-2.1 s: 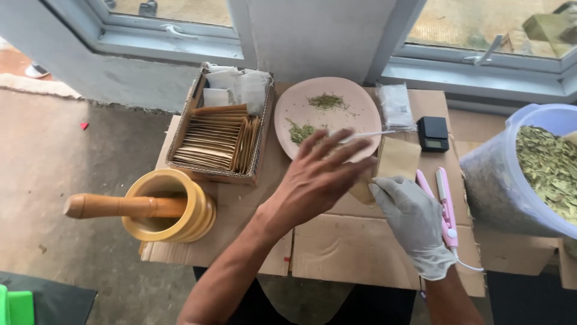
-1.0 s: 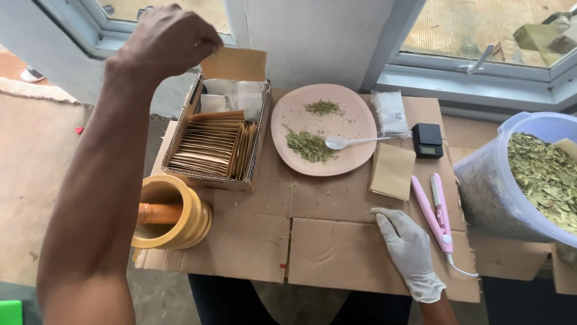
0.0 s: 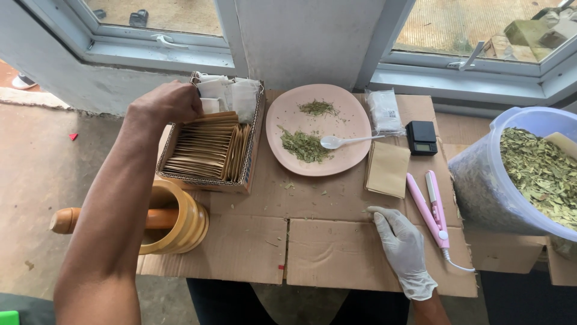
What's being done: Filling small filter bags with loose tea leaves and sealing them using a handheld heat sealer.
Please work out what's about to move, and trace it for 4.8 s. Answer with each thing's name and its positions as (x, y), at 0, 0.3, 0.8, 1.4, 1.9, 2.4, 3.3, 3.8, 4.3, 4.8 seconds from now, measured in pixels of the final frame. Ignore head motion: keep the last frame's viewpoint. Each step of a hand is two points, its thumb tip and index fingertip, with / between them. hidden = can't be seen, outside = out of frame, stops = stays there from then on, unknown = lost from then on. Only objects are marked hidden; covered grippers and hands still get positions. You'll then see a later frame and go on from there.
white filter tea bag: (210, 106) hidden hidden hidden (209, 106) (225, 75) (366, 164) (366, 180) (357, 186) (380, 184)
left hand: (196, 115)/(200, 120) (227, 113)/(224, 103) (238, 119)/(234, 109) (224, 99)/(216, 115) (194, 104)/(206, 104) (203, 65)/(205, 74) (356, 167)/(374, 147) (361, 182)/(362, 162) (350, 178)/(350, 174) (322, 174)/(317, 175)
right hand: (377, 216)/(369, 210) (377, 217)/(369, 211) (377, 216)/(370, 210) (377, 216)/(370, 209) (378, 216)/(370, 210) (377, 216)/(370, 210) (354, 179)/(365, 167) (363, 175)/(368, 171) (353, 176)/(355, 176) (393, 174)/(398, 171)

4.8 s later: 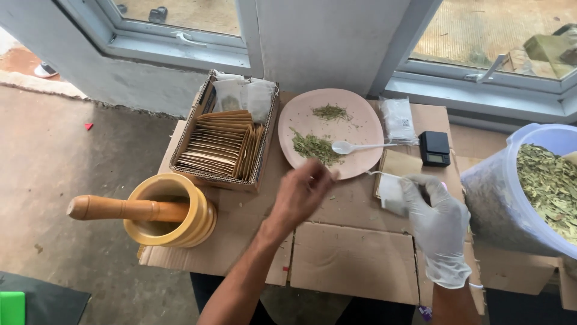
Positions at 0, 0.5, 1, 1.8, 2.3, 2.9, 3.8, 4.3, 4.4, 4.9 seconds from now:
pink handheld heat sealer: (444, 188) (444, 188) (444, 188) (444, 215) (441, 225) (396, 223) (394, 223) (388, 223) stops
white filter tea bag: (393, 192) (371, 206) (368, 200) (345, 181) (363, 201) (371, 224) (371, 225) (367, 226) stops
left hand: (334, 179)/(329, 180) (367, 222)/(373, 183) (361, 212)/(361, 163) (342, 191)/(335, 144) (358, 212)/(356, 163) (369, 231)/(384, 184) (366, 232)/(381, 184) (365, 230)/(375, 180) stops
right hand: (406, 183)/(411, 180) (384, 193)/(381, 194) (396, 197)/(393, 189) (438, 229)/(455, 217) (432, 244)/(427, 205) (387, 235)/(390, 213) (386, 232)/(386, 217) (383, 233)/(385, 219) stops

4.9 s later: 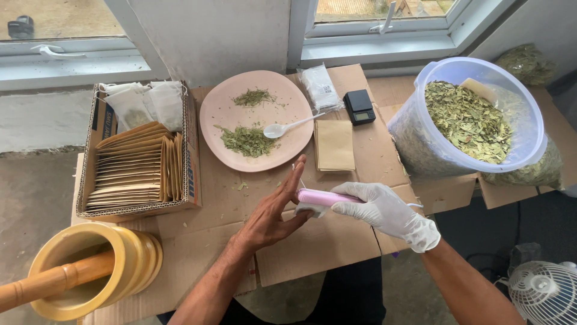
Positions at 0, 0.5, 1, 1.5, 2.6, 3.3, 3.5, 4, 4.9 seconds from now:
pink handheld heat sealer: (331, 200) (330, 200) (330, 200) (330, 200) (327, 192) stops
left hand: (311, 212)/(305, 161) (312, 213)/(305, 162) (310, 214)/(303, 162) (310, 215)/(303, 163) (309, 213)/(298, 159) (307, 211)/(296, 159) stops
right hand: (331, 210)/(328, 196) (331, 210)/(326, 198) (331, 209)/(326, 198) (331, 210)/(326, 196) (329, 202)/(330, 184) stops

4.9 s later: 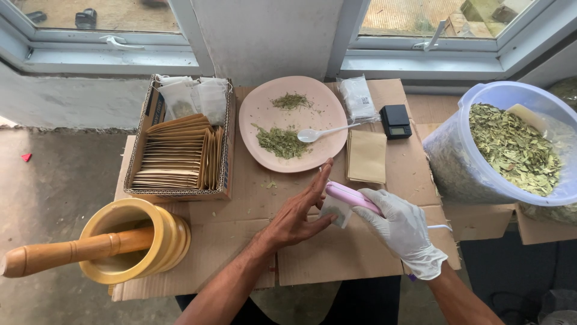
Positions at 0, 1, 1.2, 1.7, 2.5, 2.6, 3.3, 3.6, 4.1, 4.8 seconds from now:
pink handheld heat sealer: (355, 199) (355, 198) (355, 199) (354, 199) (354, 198) (354, 198) (356, 199) (357, 199) (357, 199) (415, 181)
white filter tea bag: (336, 211) (334, 211) (334, 211) (335, 211) (336, 210) (336, 210) (336, 210) (335, 211) (335, 211) (331, 197)
left hand: (333, 216)/(329, 164) (331, 216)/(328, 163) (331, 216)/(327, 164) (332, 216)/(328, 163) (332, 215)/(331, 162) (331, 215)/(330, 162) (331, 215)/(330, 164) (335, 215)/(327, 167) (334, 215)/(326, 167) (326, 207)/(314, 158)
right hand: (356, 210)/(358, 192) (358, 210)/(359, 192) (358, 209)/(360, 191) (356, 209)/(359, 191) (357, 210)/(360, 191) (357, 210)/(360, 191) (358, 210)/(359, 191) (359, 209)/(363, 192) (359, 212)/(363, 189) (404, 189)/(422, 179)

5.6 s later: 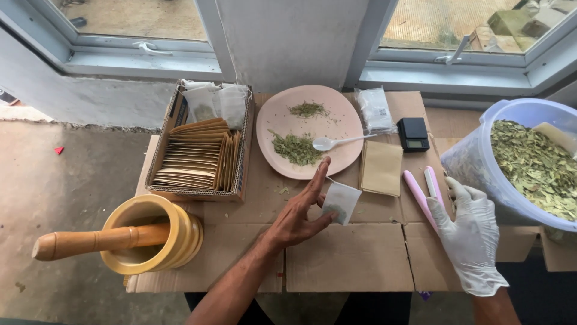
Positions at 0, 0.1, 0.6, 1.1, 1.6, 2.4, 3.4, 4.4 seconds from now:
white filter tea bag: (341, 202) (341, 202) (337, 196) (331, 188) (331, 185) (324, 180) stops
brown paper sachet: (381, 167) (381, 167) (381, 167) (381, 167) (381, 167) (381, 167) (383, 168) (403, 136)
left hand: (336, 213)/(324, 164) (337, 212)/(324, 164) (330, 206)/(318, 157) (327, 198)/(311, 152) (328, 196)/(312, 151) (320, 190)/(302, 146) (316, 189)/(297, 146) (316, 192)/(297, 149)
right hand: (432, 203)/(449, 179) (432, 203)/(441, 183) (388, 211)/(383, 207) (351, 204)/(349, 193) (339, 196)/(339, 191) (339, 196)/(336, 192) (385, 195)/(388, 185) (430, 140)/(424, 133)

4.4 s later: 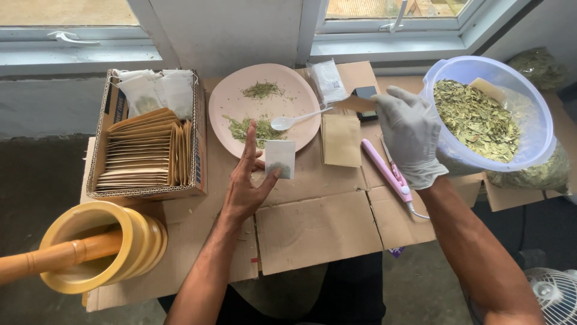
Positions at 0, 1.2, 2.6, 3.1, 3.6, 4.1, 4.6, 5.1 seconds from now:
white filter tea bag: (280, 159) (291, 162) (352, 137) (307, 174) (302, 202) (310, 206) (317, 211) (317, 213)
brown paper sachet: (355, 104) (282, 187) (280, 186) (283, 190) (276, 188) (293, 193) (296, 197) (295, 201)
left hand: (278, 171)/(251, 129) (287, 176)/(264, 124) (281, 181)/(250, 132) (276, 180)/(253, 137) (291, 193)/(264, 144) (299, 205)/(299, 163) (294, 214)/(298, 166) (294, 215)/(303, 172)
right hand: (380, 104)/(374, 98) (292, 162)/(289, 153) (358, 133)/(351, 116) (303, 172)/(300, 167) (289, 188)/(290, 184) (288, 188)/(297, 188) (291, 191)/(305, 195) (284, 183)/(285, 194)

